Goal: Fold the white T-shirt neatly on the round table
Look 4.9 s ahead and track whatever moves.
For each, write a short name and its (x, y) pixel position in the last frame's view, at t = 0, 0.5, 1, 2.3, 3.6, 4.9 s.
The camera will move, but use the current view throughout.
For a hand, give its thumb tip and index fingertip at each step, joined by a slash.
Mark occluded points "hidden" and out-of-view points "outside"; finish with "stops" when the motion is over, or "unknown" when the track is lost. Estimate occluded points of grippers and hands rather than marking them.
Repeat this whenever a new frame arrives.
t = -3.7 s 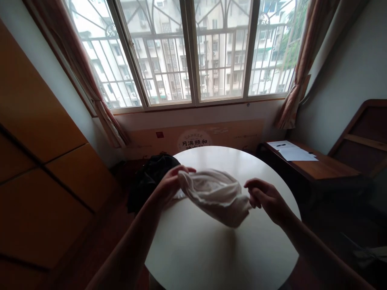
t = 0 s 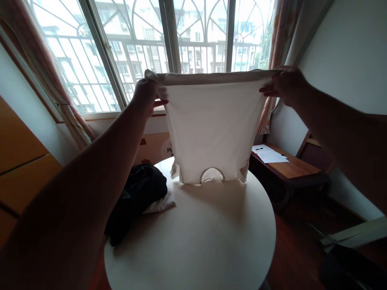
white T-shirt: (212, 127) (238, 163) (223, 209) (220, 217) (217, 215) (218, 204)
left hand: (162, 81)/(163, 79) (256, 211)/(252, 223) (232, 226)/(234, 225) (223, 216)/(224, 201) (187, 253)/(197, 252) (219, 209)/(222, 208)

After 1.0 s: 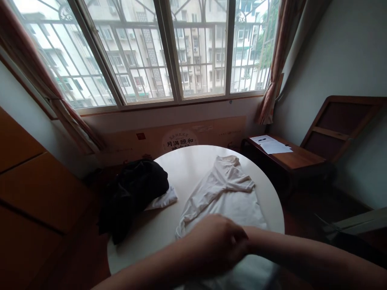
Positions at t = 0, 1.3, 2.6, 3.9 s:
white T-shirt: (229, 205) (224, 210) (220, 208) (221, 197)
left hand: (239, 223)/(241, 222) (227, 210)/(227, 195) (192, 252)/(202, 251) (223, 203)/(226, 202)
right hand: (216, 229)/(204, 219) (243, 165)/(242, 159) (229, 161)/(232, 161) (236, 145)/(238, 143)

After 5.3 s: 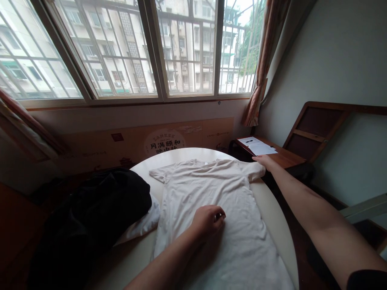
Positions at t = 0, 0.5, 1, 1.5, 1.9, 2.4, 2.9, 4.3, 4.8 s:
white T-shirt: (218, 205) (219, 205) (220, 205) (219, 205) (219, 206) (217, 205) (215, 215) (207, 213) (208, 214)
left hand: (222, 220)/(225, 219) (222, 221)/(225, 219) (222, 221)/(225, 218) (222, 221)/(225, 220) (222, 221)/(225, 219) (222, 221)/(225, 219) (208, 200)/(211, 200) (159, 172)/(155, 174) (157, 166)/(156, 161)
right hand: (252, 158)/(254, 160) (252, 172)/(250, 178) (246, 161)/(246, 154) (244, 165)/(241, 162) (244, 190)/(240, 186) (231, 162)/(235, 159) (232, 163)/(234, 161) stops

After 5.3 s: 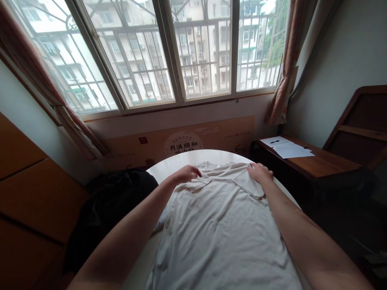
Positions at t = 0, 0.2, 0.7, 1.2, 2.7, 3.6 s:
white T-shirt: (218, 220) (217, 220) (221, 215) (221, 216) outside outside
left hand: (194, 178)/(200, 177) (185, 169)/(185, 169) (186, 166)/(185, 166) unknown
right hand: (249, 167)/(251, 164) (249, 166)/(250, 164) (248, 164)/(249, 164) (247, 163)/(250, 158) outside (293, 240)/(287, 229)

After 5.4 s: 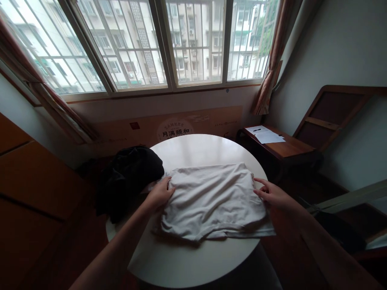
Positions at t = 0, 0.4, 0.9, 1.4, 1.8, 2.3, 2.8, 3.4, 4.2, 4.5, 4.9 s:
white T-shirt: (213, 201) (217, 200) (206, 198) (208, 198) (212, 197) (214, 202) (211, 203) (208, 210) stops
left hand: (173, 187)/(170, 177) (196, 197)/(197, 188) (258, 212)/(257, 206) (238, 180)/(236, 180) (262, 239)/(281, 234) (169, 211)/(171, 205) (163, 222)/(168, 218) (194, 222)/(195, 226) (159, 235)/(165, 228) (157, 240)/(160, 242) (161, 227)/(161, 234)
right hand: (254, 190)/(253, 179) (263, 199)/(259, 188) (269, 216)/(269, 215) (273, 223)/(268, 224) (275, 206)/(271, 205) (263, 213)/(258, 206) (248, 213)/(244, 209) (187, 173)/(172, 177) (178, 175)/(177, 174) (175, 175)/(174, 174) (174, 177)/(173, 175)

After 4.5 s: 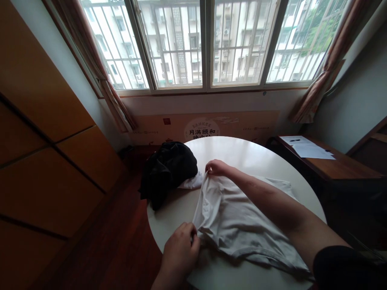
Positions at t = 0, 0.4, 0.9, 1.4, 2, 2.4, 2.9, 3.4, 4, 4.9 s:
white T-shirt: (245, 219) (245, 220) (244, 219) (266, 220) (273, 218) (278, 218) (277, 213) (275, 216) (262, 197) (260, 168)
left hand: (193, 234)/(196, 237) (198, 223)/(197, 229) (195, 232)/(195, 227) (227, 213)/(231, 205) (332, 289)/(328, 274) (312, 276)/(321, 257) outside/(327, 266) (304, 281)/(319, 265) (258, 217)/(256, 215) (243, 160)/(245, 162)
right hand: (208, 173)/(206, 172) (206, 175)/(205, 173) (206, 176)/(203, 174) (237, 155)/(235, 155) (297, 181)/(284, 178) (270, 211)/(255, 199) (260, 179)/(251, 170) (252, 191)/(241, 181) (264, 168)/(257, 162) (270, 171)/(269, 165)

